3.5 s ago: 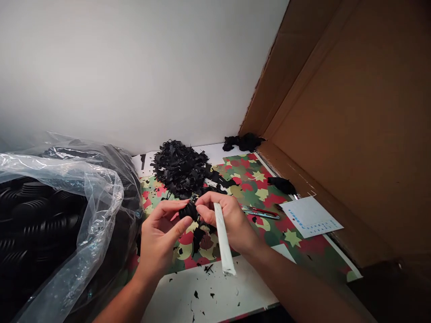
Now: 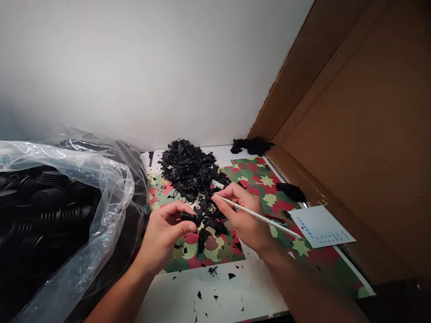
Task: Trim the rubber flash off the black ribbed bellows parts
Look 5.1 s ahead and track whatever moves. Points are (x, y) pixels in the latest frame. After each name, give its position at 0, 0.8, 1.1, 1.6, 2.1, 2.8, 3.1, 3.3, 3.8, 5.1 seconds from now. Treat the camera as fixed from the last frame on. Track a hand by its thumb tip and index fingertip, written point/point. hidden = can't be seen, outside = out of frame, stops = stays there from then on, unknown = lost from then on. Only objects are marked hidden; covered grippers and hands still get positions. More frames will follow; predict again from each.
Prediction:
white trimming tool: (256, 215) (251, 242) (245, 255) (247, 221) (243, 236) (294, 180) (264, 187) (265, 201) (237, 246) (228, 236)
black ribbed rubber bellows: (189, 218) (189, 217) (189, 215) (190, 208) (191, 211) (176, 204) (180, 206) (184, 209) (196, 213) (196, 216)
left hand: (201, 222)/(193, 218) (201, 221)/(193, 218) (201, 219)/(194, 215) (197, 213)/(188, 202) (200, 217)/(190, 214) (176, 205)/(170, 193) (177, 203)/(180, 197) (180, 206)/(179, 205) (202, 218)/(200, 199) (201, 219)/(198, 203)
right hand: (213, 196)/(217, 205) (204, 219)/(203, 227) (204, 214)/(199, 225) (203, 211)/(203, 217) (204, 208)/(202, 215) (258, 170)/(259, 176) (230, 183)/(239, 193) (224, 184)/(225, 192) (200, 209)/(198, 207) (204, 210)/(201, 213)

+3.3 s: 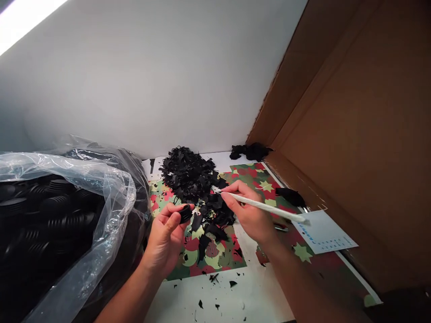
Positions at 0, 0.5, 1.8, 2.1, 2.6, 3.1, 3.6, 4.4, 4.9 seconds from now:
white trimming tool: (263, 206) (236, 251) (228, 241) (235, 249) (239, 246) (216, 249) (255, 224) (250, 246) (248, 249)
black ribbed rubber bellows: (185, 214) (196, 218) (196, 222) (194, 222) (193, 223) (189, 227) (191, 230) (190, 225) (189, 225)
left hand: (180, 212)/(180, 211) (202, 224)/(200, 205) (200, 224)/(198, 209) (206, 230)/(199, 213) (201, 226)/(195, 217) (197, 224)/(199, 229) (206, 230)/(200, 230) (192, 220)/(196, 223) (191, 221)/(196, 223)
right hand: (223, 190)/(225, 198) (200, 215)/(198, 212) (204, 215)/(201, 219) (200, 213)/(205, 223) (200, 215)/(204, 226) (204, 221)/(195, 228) (232, 187)/(223, 192) (205, 229)/(205, 233) (204, 229)/(203, 235)

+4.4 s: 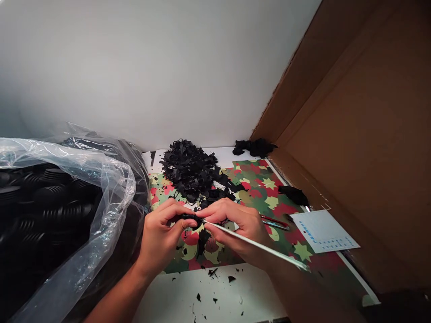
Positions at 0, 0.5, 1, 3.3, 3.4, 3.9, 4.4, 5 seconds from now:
white trimming tool: (253, 244) (252, 248) (243, 254) (225, 205) (222, 206) (228, 227) (238, 229) (228, 236)
black ribbed rubber bellows: hidden hidden hidden hidden hidden (201, 200) (191, 208) (196, 211)
right hand: (207, 224)/(206, 229) (205, 225)/(204, 231) (211, 209)/(206, 219) (213, 189)/(217, 193) (211, 192)/(214, 192) (212, 207)/(203, 192) (205, 209)/(204, 211) (209, 204)/(201, 209)

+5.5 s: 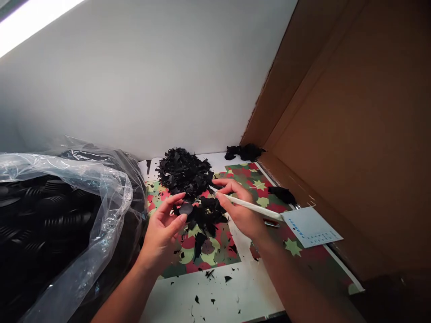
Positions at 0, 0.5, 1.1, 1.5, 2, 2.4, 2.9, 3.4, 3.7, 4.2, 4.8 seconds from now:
white trimming tool: (248, 205) (217, 223) (207, 233) (226, 207) (227, 197) (199, 224) (231, 194) (249, 212) (214, 218) (232, 190) (223, 223)
black ribbed rubber bellows: (185, 208) (194, 208) (196, 221) (202, 215) (192, 219) (193, 221) (194, 220) (189, 208) (194, 209) (185, 212) (191, 215)
left hand: (188, 213)/(182, 196) (193, 211)/(190, 201) (201, 221)/(202, 216) (206, 217)/(207, 218) (200, 219)/(196, 220) (207, 223)/(201, 228) (202, 225)/(193, 214) (190, 211)/(183, 203) (196, 216)/(191, 205) (185, 207)/(183, 215) (200, 220)/(194, 203)
right hand: (218, 194)/(222, 201) (202, 204)/(199, 203) (205, 211)/(204, 220) (205, 204)/(207, 211) (205, 196)/(204, 201) (199, 209)/(201, 219) (213, 189)/(216, 201) (224, 193)/(213, 197) (205, 206)/(199, 206) (223, 188)/(224, 192) (198, 214)/(195, 213)

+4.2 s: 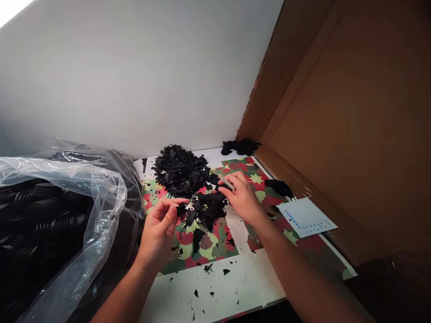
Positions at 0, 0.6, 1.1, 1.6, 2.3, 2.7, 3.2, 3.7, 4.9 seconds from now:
white trimming tool: (228, 185) (219, 218) (217, 212) (211, 187) (217, 196) (220, 194) (223, 195) (257, 201) (238, 240)
black ribbed rubber bellows: (181, 210) (187, 212) (187, 212) (193, 216) (190, 211) (188, 211) (188, 212) (184, 215) (185, 215)
left hand: (180, 204)/(179, 212) (196, 217)/(189, 200) (193, 215)/(188, 211) (203, 220)/(197, 214) (195, 216)/(188, 206) (191, 215)/(184, 206) (191, 216)/(189, 209) (186, 213)/(184, 214) (186, 213)/(186, 215)
right hand: (219, 183)/(221, 188) (194, 211)/(191, 210) (190, 212)/(185, 208) (213, 190)/(214, 198) (192, 207)/(198, 219) (195, 204)/(199, 220) (194, 205)/(200, 221) (257, 187)/(212, 204) (200, 219)/(198, 228)

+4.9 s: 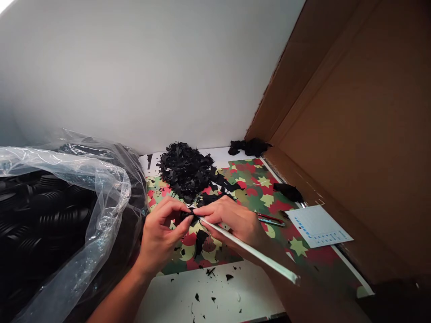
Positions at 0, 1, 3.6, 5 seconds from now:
white trimming tool: (246, 248) (266, 209) (245, 153) (244, 239)
black ribbed rubber bellows: (189, 215) (181, 206) hidden hidden
left hand: (190, 213)/(190, 216) (173, 196)/(187, 205) (178, 260)/(183, 256) (204, 222)/(196, 208)
right hand: (206, 222)/(203, 230) (226, 186)/(227, 195) (239, 148)/(242, 143) (205, 211)/(205, 219)

